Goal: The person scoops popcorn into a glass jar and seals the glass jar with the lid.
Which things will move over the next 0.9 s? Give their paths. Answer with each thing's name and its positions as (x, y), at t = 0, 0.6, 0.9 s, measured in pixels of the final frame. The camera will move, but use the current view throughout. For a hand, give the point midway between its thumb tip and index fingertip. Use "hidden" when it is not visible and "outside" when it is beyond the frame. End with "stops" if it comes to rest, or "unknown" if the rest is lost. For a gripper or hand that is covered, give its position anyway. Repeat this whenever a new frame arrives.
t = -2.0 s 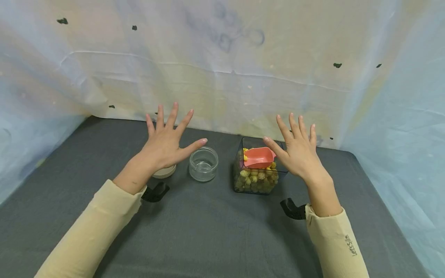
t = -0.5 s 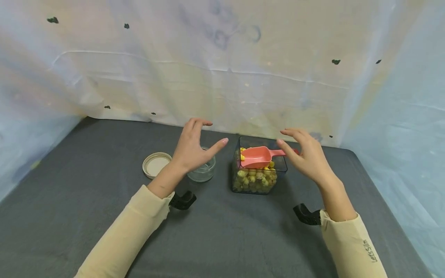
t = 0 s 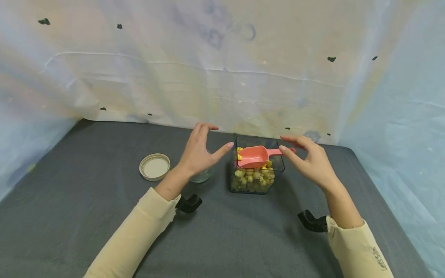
left hand: (222, 137) (238, 146) (243, 149)

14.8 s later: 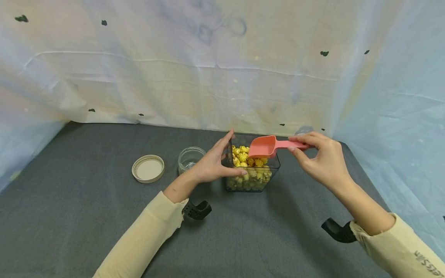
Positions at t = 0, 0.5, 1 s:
pink plastic scoop: (266, 146) (262, 147) (256, 147)
right hand: (287, 144) (281, 142) (275, 141)

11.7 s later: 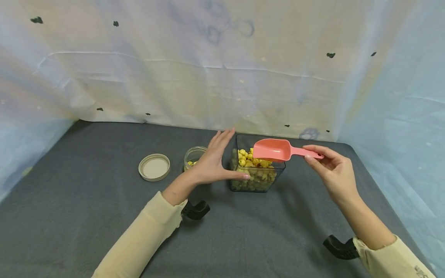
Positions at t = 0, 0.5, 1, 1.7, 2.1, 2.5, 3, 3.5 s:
pink plastic scoop: hidden (278, 153) (278, 155) (279, 155) (277, 155) (271, 157) (262, 160) (261, 157)

